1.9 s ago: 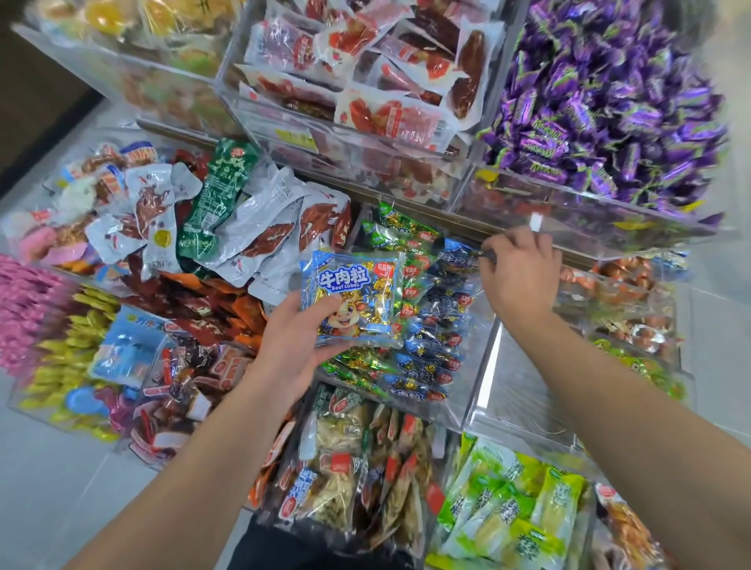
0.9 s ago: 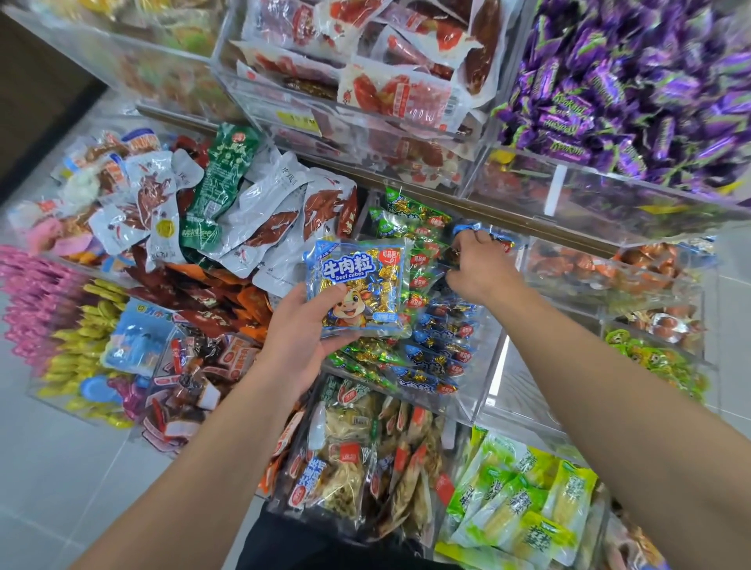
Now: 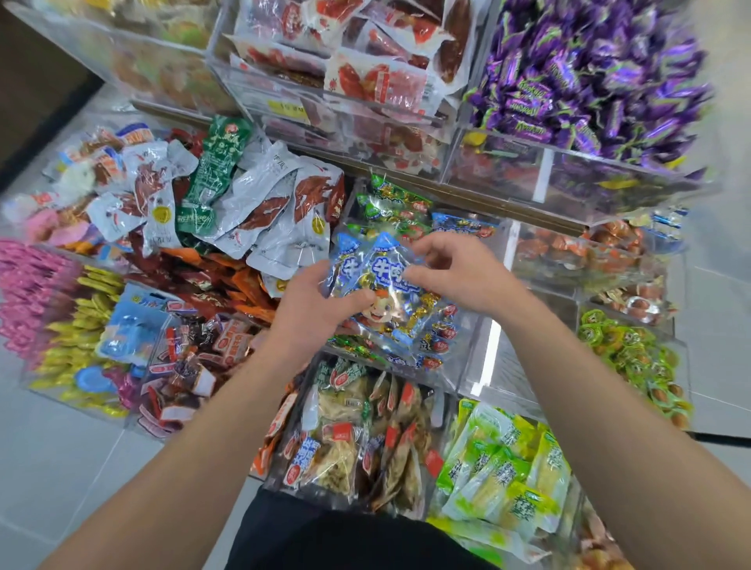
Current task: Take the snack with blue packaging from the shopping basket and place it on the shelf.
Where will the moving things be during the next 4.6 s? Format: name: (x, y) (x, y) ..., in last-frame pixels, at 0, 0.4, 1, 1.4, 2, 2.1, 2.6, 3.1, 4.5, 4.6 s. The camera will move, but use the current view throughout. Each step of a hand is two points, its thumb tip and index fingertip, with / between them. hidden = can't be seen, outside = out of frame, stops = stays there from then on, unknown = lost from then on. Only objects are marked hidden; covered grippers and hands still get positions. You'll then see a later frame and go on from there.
blue beef snack packet: (386, 282) (470, 212) (438, 222) (442, 237) (434, 251) (433, 251) (438, 244) hidden (445, 236) (443, 235)
blue beef snack packet: (344, 268) (342, 279) (337, 276) (339, 276) (338, 275) (338, 275) (346, 275) (417, 281) (440, 262) (440, 262)
left hand: (373, 289)/(364, 259) (333, 269)/(299, 256) (328, 269)/(316, 258) (328, 271)/(318, 260) (329, 274)/(331, 262) (330, 273)/(333, 262) (335, 275)/(339, 264) (388, 287)/(394, 267) (372, 302)/(362, 265) (372, 302)/(362, 265)
right hand: (401, 270)/(407, 258) (493, 206)/(506, 199) (454, 209)/(456, 200) (458, 243)/(472, 229) (434, 272)/(433, 230) (432, 271)/(433, 231) (444, 267)/(446, 245) (428, 269)/(432, 263) (477, 216)/(469, 215) (474, 219)/(466, 221)

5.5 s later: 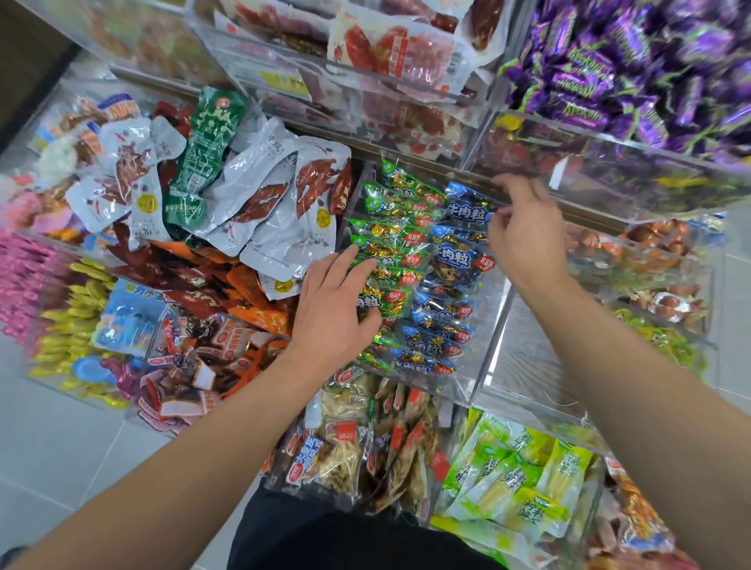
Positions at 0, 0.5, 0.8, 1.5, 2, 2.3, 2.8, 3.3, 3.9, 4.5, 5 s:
blue beef snack packet: (466, 214) (467, 219) (489, 216) (470, 222) (468, 223) (464, 223) (466, 218) (466, 219) (462, 229) (460, 221) (474, 223)
right hand: (504, 215)/(496, 186) (495, 223)/(488, 226) (538, 206)/(531, 207) (495, 227)/(496, 223) (502, 217)/(495, 215) (484, 228)/(483, 211) (488, 216)/(492, 203) (482, 230)/(483, 203) (479, 248)/(484, 230) (481, 250)/(481, 225) (481, 271)/(512, 230)

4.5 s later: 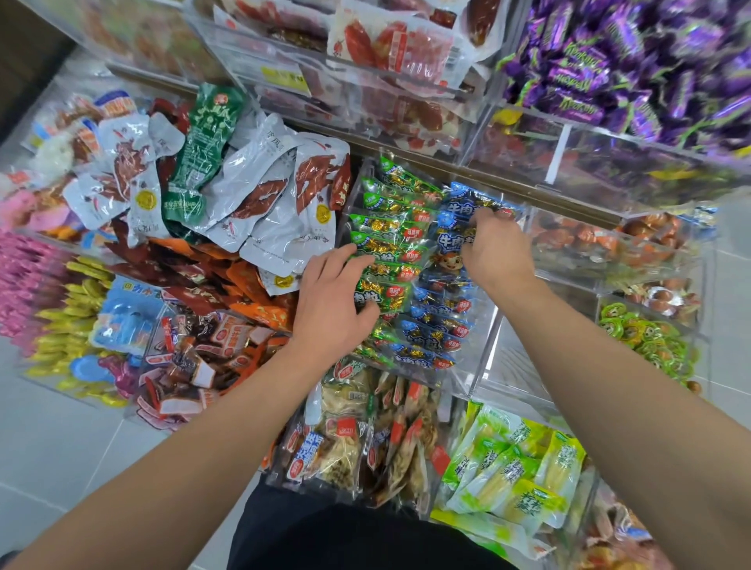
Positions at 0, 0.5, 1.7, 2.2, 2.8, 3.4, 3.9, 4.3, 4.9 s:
blue beef snack packet: (449, 249) (466, 251) hidden hidden hidden hidden hidden hidden hidden
left hand: (370, 303)/(367, 263) (372, 302)/(370, 252) outside outside outside outside outside outside outside
right hand: (478, 245)/(478, 220) (480, 265)/(510, 224) outside outside outside outside outside outside outside

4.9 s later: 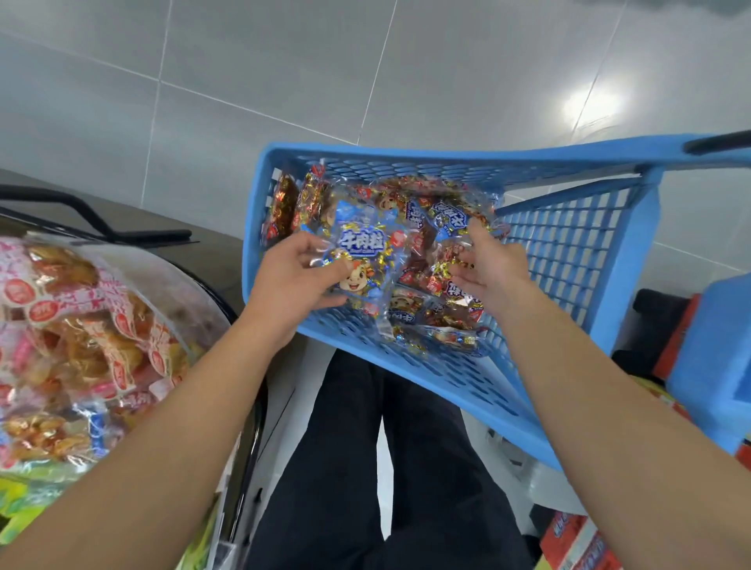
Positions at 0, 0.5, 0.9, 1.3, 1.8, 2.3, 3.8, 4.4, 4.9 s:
blue beef snack packet: (361, 249) (338, 266) (340, 282) (283, 276) (196, 269) (124, 281) hidden hidden hidden
blue beef snack packet: (454, 221) (472, 257) (393, 314) (331, 308) (247, 272) (197, 269) outside outside outside
blue beef snack packet: hidden hidden hidden hidden (318, 266) (334, 251) outside hidden outside
left hand: (350, 263)/(333, 251) (326, 258)/(330, 262) (364, 284)/(344, 260) (318, 329)/(321, 284) (244, 281)/(229, 270) (180, 277)/(171, 272) outside outside outside
right hand: (468, 219)/(474, 242) (492, 276)/(496, 268) (394, 288)/(388, 266) (328, 282)/(317, 214) (327, 229)/(336, 220) (353, 242)/(373, 248) outside unknown

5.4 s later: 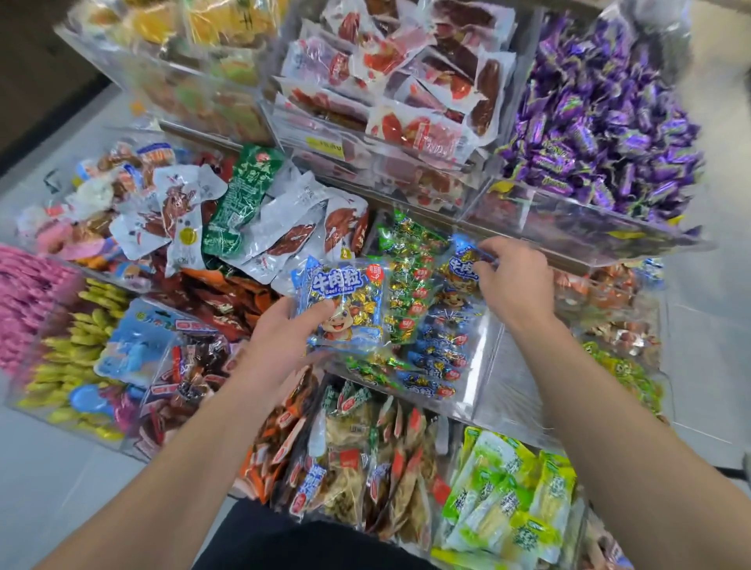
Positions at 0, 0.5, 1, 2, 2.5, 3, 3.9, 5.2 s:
blue beef snack packet: (343, 302) (346, 304) (350, 309) (354, 310) (352, 313) (353, 310) (389, 337) (455, 287)
blue beef snack packet: (466, 261) (451, 277) (459, 283) (459, 286) (462, 291) (463, 292) (470, 292) hidden
left hand: (329, 297)/(320, 291) (329, 298)/(324, 290) (339, 306)/(329, 298) (347, 303)/(333, 294) (344, 307)/(319, 292) (344, 303)/(311, 291) (380, 338)/(366, 330) (353, 319)/(351, 314)
right hand: (481, 260)/(479, 244) (463, 274)/(454, 267) (480, 295)/(480, 274) (473, 296)/(482, 280) (490, 291)/(493, 294) (499, 287)/(498, 280) (484, 308)/(488, 296) (476, 292)/(469, 276)

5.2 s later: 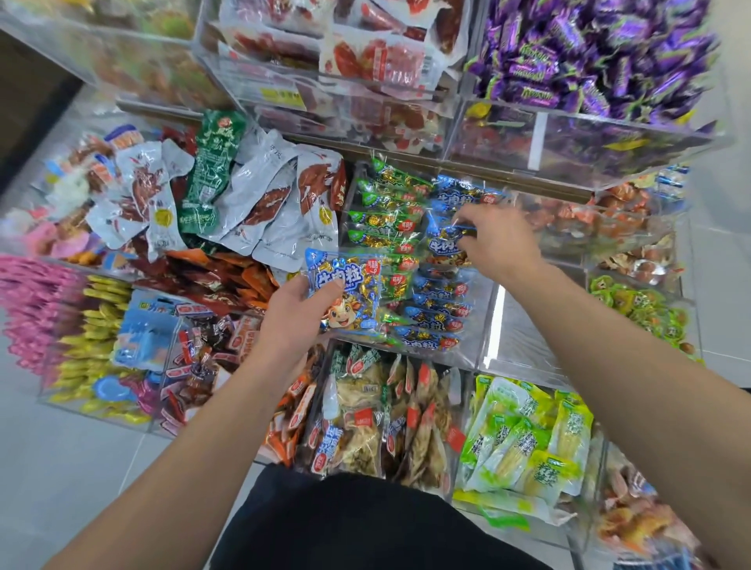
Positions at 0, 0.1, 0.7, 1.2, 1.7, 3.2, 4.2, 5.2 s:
blue beef snack packet: (345, 289) (343, 289) (347, 291) (352, 292) (405, 322) (441, 273) (446, 281) (446, 281)
blue beef snack packet: (447, 234) (444, 233) (456, 228) (459, 225) (459, 225) (459, 225) (459, 225) hidden
left hand: (337, 278)/(334, 274) (336, 278)/(338, 275) (339, 278)/(340, 278) (343, 284)/(344, 283) (395, 323)/(392, 303) (376, 332)/(369, 294) (368, 352)/(364, 309) outside
right hand: (468, 235)/(459, 219) (466, 242)/(459, 226) (477, 255)/(480, 229) (461, 273)/(465, 238) (414, 317)/(429, 308) (460, 271)/(467, 248) (453, 342)/(461, 316) outside

